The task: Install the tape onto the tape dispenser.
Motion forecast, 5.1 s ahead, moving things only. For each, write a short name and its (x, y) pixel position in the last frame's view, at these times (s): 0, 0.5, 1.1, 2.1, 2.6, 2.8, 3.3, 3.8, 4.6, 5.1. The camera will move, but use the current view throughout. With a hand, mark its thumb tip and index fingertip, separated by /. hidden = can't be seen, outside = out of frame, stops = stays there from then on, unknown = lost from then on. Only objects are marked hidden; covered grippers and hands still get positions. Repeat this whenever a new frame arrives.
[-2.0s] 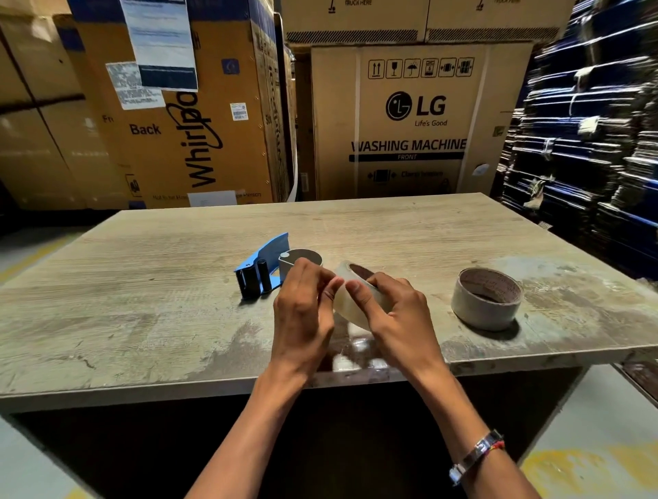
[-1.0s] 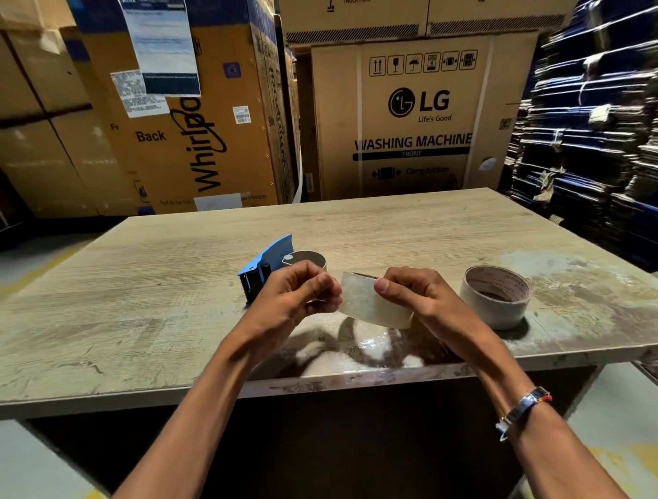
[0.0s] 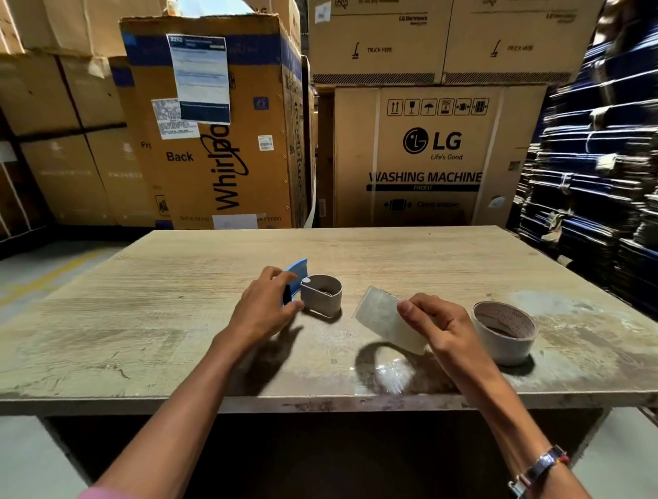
clear packing tape roll: (392, 320) (379, 317) (349, 308) (341, 343) (343, 348) (343, 351) stops
blue tape dispenser: (301, 287) (308, 323) (299, 341) (293, 332) (281, 336) (281, 336) (278, 334) (278, 331) (280, 335) (280, 336)
left hand: (303, 301)/(295, 278) (308, 338)/(308, 319) (319, 361)/(319, 337) (299, 346)/(291, 310) (294, 343)/(287, 307) (291, 342)/(287, 317) (284, 334)/(292, 317) (282, 331)/(291, 307) (281, 331)/(291, 304) (282, 331)/(296, 309)
right hand: (402, 304)/(398, 327) (390, 309)/(382, 319) (339, 319)/(352, 317) (319, 310)/(323, 311) (303, 315)/(300, 317) (303, 317)/(298, 319) (299, 313)/(298, 317) (303, 313)/(296, 318) (298, 310)/(293, 318) (292, 315)/(290, 321)

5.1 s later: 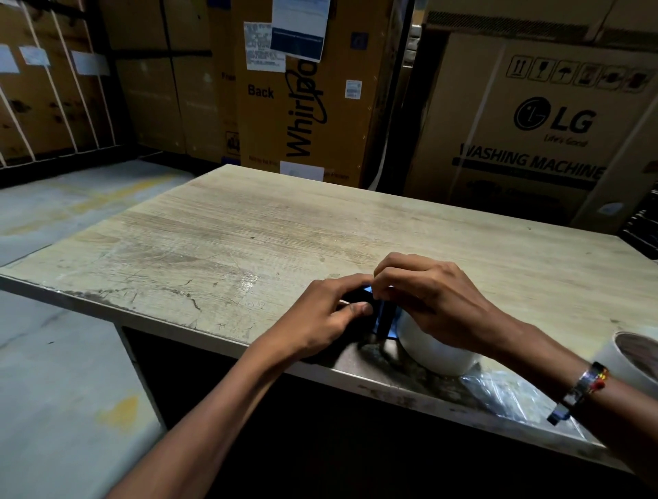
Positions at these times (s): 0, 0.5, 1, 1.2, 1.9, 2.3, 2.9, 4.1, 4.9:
clear packing tape roll: (436, 346) (435, 347) (437, 346) (440, 351) (433, 356) (435, 358) (431, 355) (428, 339) (427, 333)
blue tape dispenser: (379, 313) (379, 309) (377, 309) (373, 312) (371, 317) (372, 317) (369, 322) (374, 311) (371, 307)
left hand: (365, 302)/(386, 282) (370, 315)/(368, 309) (363, 312)/(361, 314) (362, 315)/(356, 320) (362, 323)/(358, 325) (365, 318)/(360, 316) (361, 329)/(360, 319) (361, 338)/(357, 336) (357, 322)/(349, 332)
right hand: (385, 288)/(381, 294) (383, 288)/(378, 291) (378, 287)/(377, 292) (373, 290)/(370, 295) (370, 291)/(368, 295) (364, 293)/(361, 295) (365, 306)/(357, 307) (393, 281)/(390, 287) (372, 271)/(369, 272)

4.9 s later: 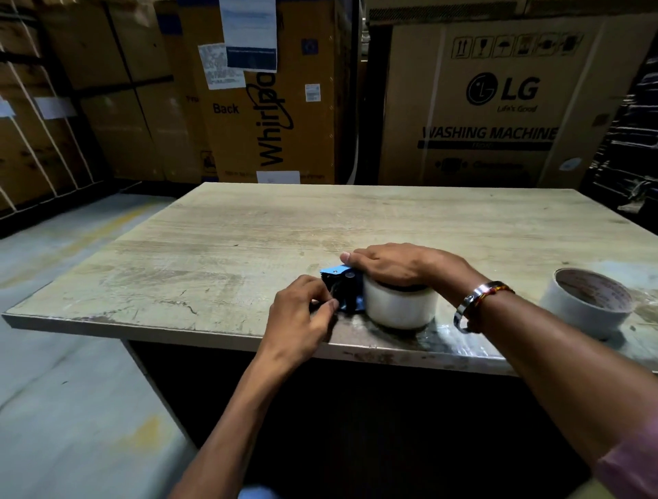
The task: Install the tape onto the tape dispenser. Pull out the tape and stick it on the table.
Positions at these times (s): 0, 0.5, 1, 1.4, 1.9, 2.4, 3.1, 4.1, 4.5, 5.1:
clear packing tape roll: (399, 299) (408, 303) (412, 304) (428, 310) (438, 301) (425, 244) (491, 152) hidden hidden hidden
blue tape dispenser: (347, 286) (353, 295) (355, 296) (367, 291) (382, 252) (382, 203) (445, 125) (445, 226) (431, 258) (430, 333)
left hand: (334, 300)/(327, 309) (321, 314)/(308, 322) (328, 311)/(328, 307) (325, 280)/(332, 286) (347, 222)/(354, 229) (367, 179)/(362, 165) (384, 128)/(404, 117) (400, 207)/(394, 208) (401, 240)/(394, 238) (410, 295)/(421, 296)
right hand: (341, 254)/(343, 257) (347, 259)/(358, 285) (363, 272)/(368, 286) (375, 259)/(377, 292) (409, 244)/(386, 259) (404, 192)/(378, 222) (457, 105)/(429, 134) (435, 243)/(451, 220) (417, 272)/(443, 252) (401, 339)/(453, 332)

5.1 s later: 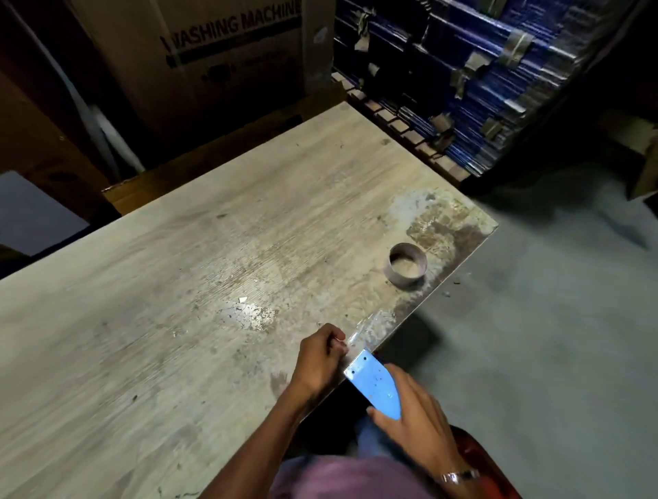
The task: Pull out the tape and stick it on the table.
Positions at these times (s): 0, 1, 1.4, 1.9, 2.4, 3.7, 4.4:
blue tape dispenser: (374, 384) (368, 386) (369, 387) (369, 385) (375, 391) (376, 394) (381, 396)
left hand: (337, 348)/(343, 344) (348, 348)/(333, 311) stops
right hand: (370, 408)/(379, 367) (363, 411)/(377, 371) (364, 410)/(374, 370) (358, 410)/(374, 373) (370, 414)/(380, 374) (370, 415)/(388, 394) (377, 421)/(391, 394)

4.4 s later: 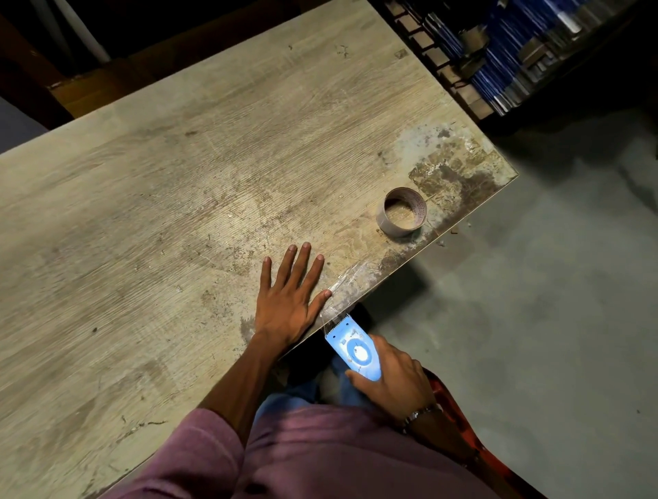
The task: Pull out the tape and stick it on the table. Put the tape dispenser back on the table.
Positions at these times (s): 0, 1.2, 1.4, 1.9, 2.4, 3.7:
clear packing tape roll: hidden (372, 380) (367, 362) (309, 348) (289, 303) (280, 202)
blue tape dispenser: (355, 348) (371, 338) (372, 315) (307, 299) (253, 280) (247, 198)
left hand: (325, 290)/(316, 254) (317, 281)/(315, 259) (312, 284)/(308, 272) (296, 278)/(286, 269) (239, 269)/(236, 277) (226, 197)/(231, 205)
right hand: (347, 372)/(365, 346) (368, 339)/(369, 357) (371, 317)/(373, 346) (302, 302)/(306, 332) (280, 259)/(277, 274) (256, 171)/(267, 179)

